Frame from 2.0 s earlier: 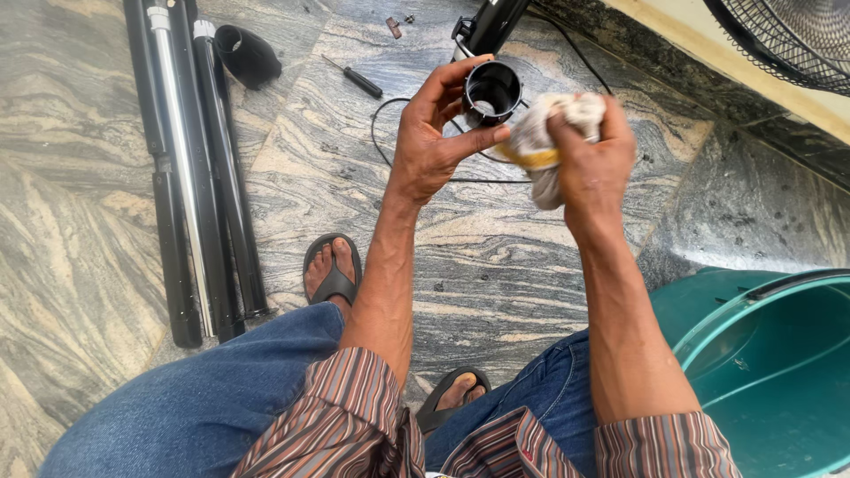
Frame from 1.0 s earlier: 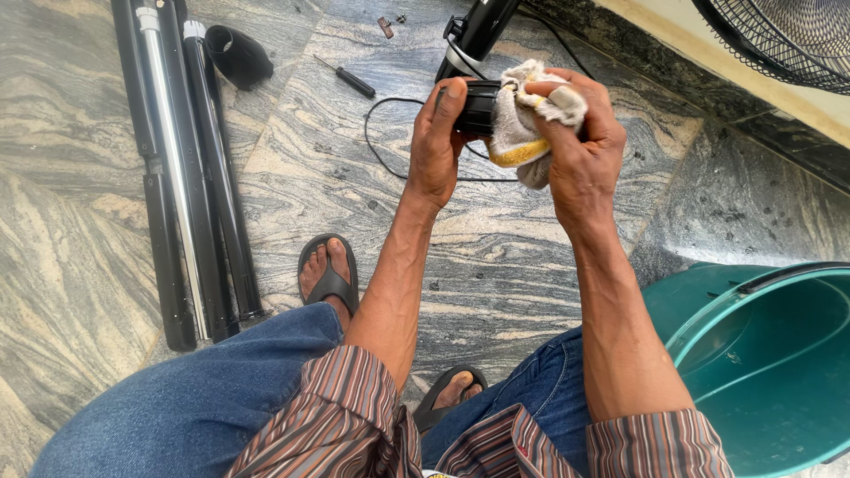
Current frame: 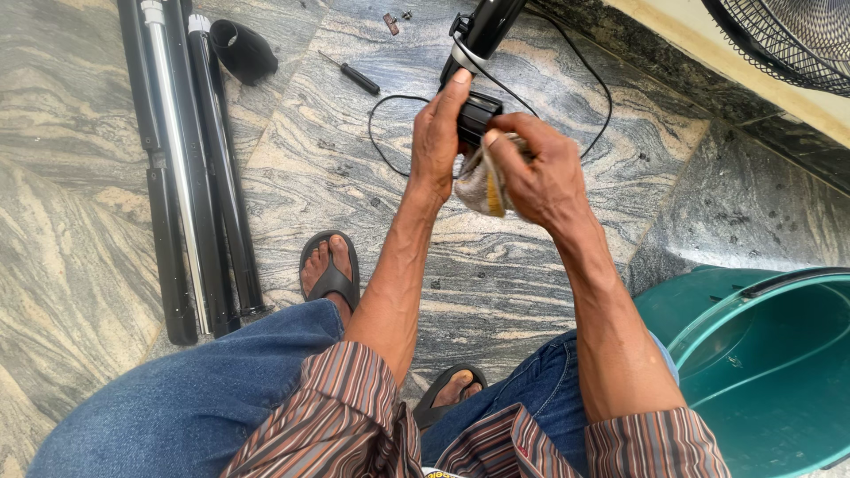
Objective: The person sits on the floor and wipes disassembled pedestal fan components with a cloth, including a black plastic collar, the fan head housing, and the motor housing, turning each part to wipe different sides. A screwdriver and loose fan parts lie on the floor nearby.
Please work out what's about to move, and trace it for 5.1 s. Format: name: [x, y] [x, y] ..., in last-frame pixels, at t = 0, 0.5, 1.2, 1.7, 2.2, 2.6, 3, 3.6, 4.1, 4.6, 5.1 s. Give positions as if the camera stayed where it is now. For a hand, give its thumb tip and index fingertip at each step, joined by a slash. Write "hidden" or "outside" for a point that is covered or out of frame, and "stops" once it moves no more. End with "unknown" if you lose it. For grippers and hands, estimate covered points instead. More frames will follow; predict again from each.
black tapered plastic collar: [477, 117] [475, 118] [473, 112] [471, 125] [468, 118] [480, 107] [462, 89] [478, 124] [471, 130] [472, 127] [478, 105]
white cloth with yellow stripe: [486, 181] [469, 197] [483, 198] [474, 163] [469, 204] [509, 195] [548, 146] [485, 193] [471, 177] [458, 192] [465, 206]
left hand: [455, 87]/[478, 113] [456, 80]/[468, 114] [468, 137]/[470, 74] [451, 69]/[475, 103] [465, 87]/[470, 99] [473, 127]/[471, 73] [424, 96]/[445, 64] [466, 89]/[478, 102] [462, 86]/[468, 120] [450, 82]/[465, 130] [469, 97]/[482, 94]
right hand: [492, 135]/[488, 127] [460, 161]/[460, 135] [474, 158]/[472, 133] [476, 150]/[470, 132] [467, 156]/[460, 143] [525, 127]/[500, 112] [610, 77]/[563, 66] [467, 166]/[485, 152] [461, 161]/[476, 141] [470, 160]/[470, 152] [464, 159]/[465, 139]

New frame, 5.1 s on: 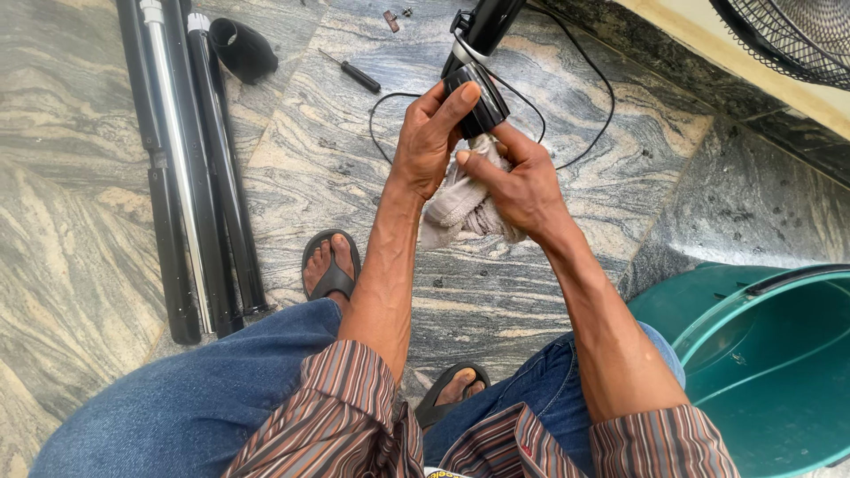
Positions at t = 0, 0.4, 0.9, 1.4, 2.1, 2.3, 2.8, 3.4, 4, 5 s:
black tapered plastic collar: [477, 100] [485, 117] [497, 111] [498, 118] [507, 91] [503, 98] [499, 96] [486, 115] [511, 94] [502, 111]
white cloth with yellow stripe: [464, 202] [471, 204] [472, 194] [488, 193] [476, 188] [482, 197] stops
left hand: [466, 91]/[481, 88] [475, 91]/[485, 112] [471, 91]/[491, 129] [485, 104]/[496, 130] [506, 116]/[509, 97] [504, 105]/[491, 83] [517, 112]/[499, 69] [499, 111]/[492, 65] [503, 106]/[489, 56] [495, 105]/[491, 96]
right hand: [462, 154]/[463, 134] [461, 169]/[472, 147] [488, 154]/[497, 155] [474, 151]/[498, 159] [483, 145]/[491, 144] [480, 151]/[476, 129] [489, 151]/[492, 153] [479, 165]/[474, 163] [489, 157]/[486, 148] [487, 149]/[500, 150]

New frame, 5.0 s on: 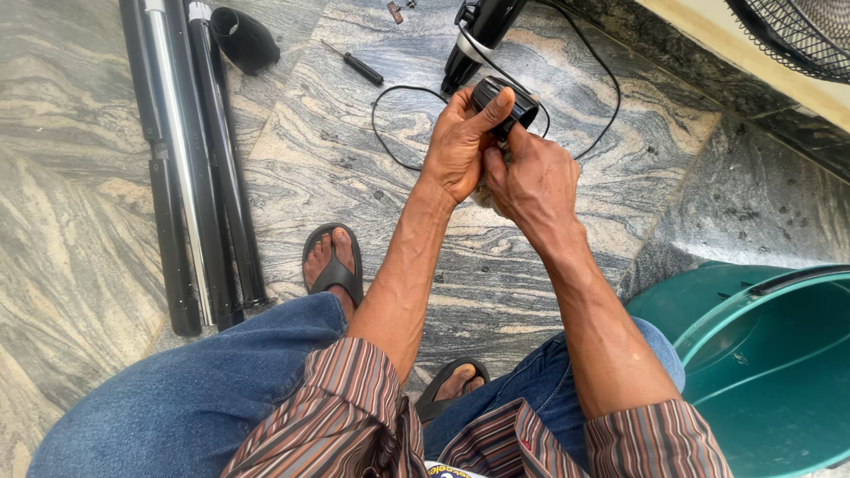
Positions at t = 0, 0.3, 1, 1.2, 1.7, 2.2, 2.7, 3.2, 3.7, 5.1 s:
black tapered plastic collar: [506, 106] [453, 97] [520, 137] [505, 112] [463, 101] [450, 88] [488, 109] [461, 91] [469, 89] [488, 111]
white cloth with yellow stripe: [483, 194] [502, 161] [545, 112] [559, 119] [503, 93] [556, 116] [526, 117] [538, 163] [496, 108] [517, 134]
left hand: [499, 99]/[495, 91] [453, 74]/[444, 72] [512, 96]/[517, 122] [478, 81]/[515, 85] [447, 64]/[470, 64] [424, 59]/[449, 56] [480, 73]/[495, 85] [433, 60]/[464, 55] [452, 64]/[473, 67] [475, 78]/[500, 90]
right hand: [491, 145]/[503, 146] [521, 128]/[518, 132] [552, 87]/[548, 99] [584, 81]/[598, 52] [474, 135]/[510, 68] [569, 104]/[589, 79] [520, 108]/[539, 54] [530, 151]/[531, 122] [475, 146]/[492, 82] [509, 111]/[523, 80]

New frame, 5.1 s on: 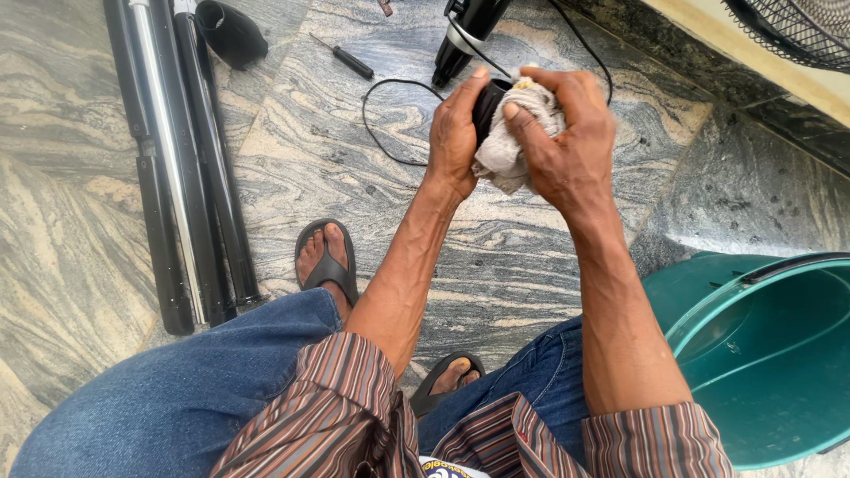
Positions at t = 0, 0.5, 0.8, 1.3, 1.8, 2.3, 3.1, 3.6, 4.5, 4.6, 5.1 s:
black tapered plastic collar: [490, 109] [457, 96] [462, 90] [477, 126] [443, 119] [437, 95] [263, 101] [251, 88] stops
white cloth with yellow stripe: [518, 133] [483, 125] [517, 148] [524, 127] [474, 148] [445, 133] [419, 180] [458, 138] [813, 139] [824, 142] [832, 133]
left hand: [476, 76]/[501, 88] [434, 62]/[466, 75] [431, 56]/[464, 65] [454, 66]/[474, 94] [396, 82]/[430, 92] [406, 83]/[427, 84] [269, 99]/[236, 100] [364, 113]/[341, 105] outside/[785, 0] [827, 44]/[849, 19] [778, 16]/[762, 6]
right hand: [511, 109]/[526, 77] [473, 156]/[488, 103] [518, 136]/[521, 113] [530, 104]/[533, 88] [464, 161]/[467, 133] [438, 134]/[439, 94] [415, 175]/[411, 150] [458, 129]/[461, 98] outside outside outside

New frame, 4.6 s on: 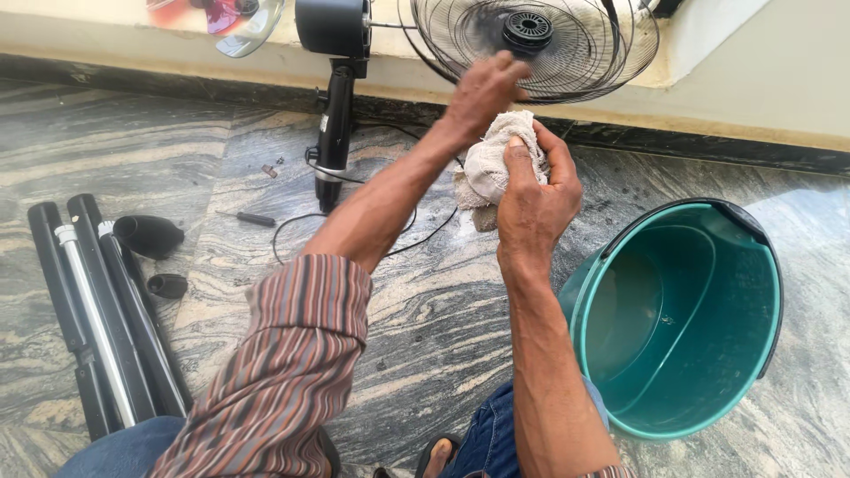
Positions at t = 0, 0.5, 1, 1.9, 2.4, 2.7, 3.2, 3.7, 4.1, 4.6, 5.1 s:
white cloth with yellow stripe: [498, 167] [491, 162] [503, 161] [534, 191] [439, 186] [400, 255] [419, 256] [307, 302] [344, 261] [322, 279] [345, 275]
black ribbed plastic knob: hidden hidden hidden hidden hidden [376, 273] [373, 281] [297, 247] [303, 254] [301, 253] [312, 257]
left hand: [525, 91]/[526, 73] [484, 89]/[474, 88] [539, 40]/[534, 36] outside [418, 177]/[424, 151] [358, 266]/[367, 244] [356, 278]/[368, 241] [290, 262]/[292, 215] [289, 271]/[305, 228] [303, 270]/[306, 229] [296, 273]/[306, 232]
right hand: [515, 143]/[527, 120] [511, 138]/[521, 115] [522, 143]/[535, 118] [546, 183]/[564, 162] [431, 190]/[458, 147] [405, 215]/[392, 201] [422, 227]/[433, 210] [298, 333]/[309, 272] [335, 245]/[359, 212] [309, 282]/[312, 251] [320, 264]/[336, 234]

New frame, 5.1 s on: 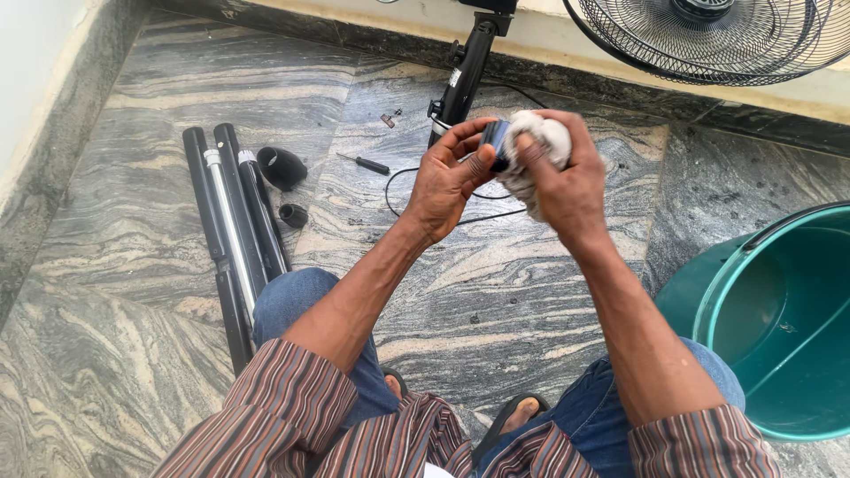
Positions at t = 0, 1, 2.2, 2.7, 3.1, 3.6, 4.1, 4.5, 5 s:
white cloth with yellow stripe: [534, 157] [531, 157] [540, 161] [522, 169] [515, 174] [521, 175] [548, 163] [520, 179] [507, 193]
black ribbed plastic knob: [495, 143] [494, 136] [497, 142] [480, 135] [481, 133] [481, 133] [486, 145] [482, 164] [473, 171]
left hand: [485, 151]/[489, 123] [487, 149]/[486, 112] [490, 145]/[492, 115] [462, 120]/[484, 113] [468, 121]/[482, 110] [471, 126]/[482, 111] [471, 124]/[496, 128] [488, 136]/[490, 155] [477, 135]/[479, 162]
right hand: [520, 138]/[532, 119] [512, 151]/[525, 135] [532, 144]/[538, 131] [505, 170]/[507, 141] [495, 177]/[499, 138] [503, 183]/[504, 135] [529, 144]/[544, 141] [499, 169]/[507, 151] [487, 184]/[491, 166]

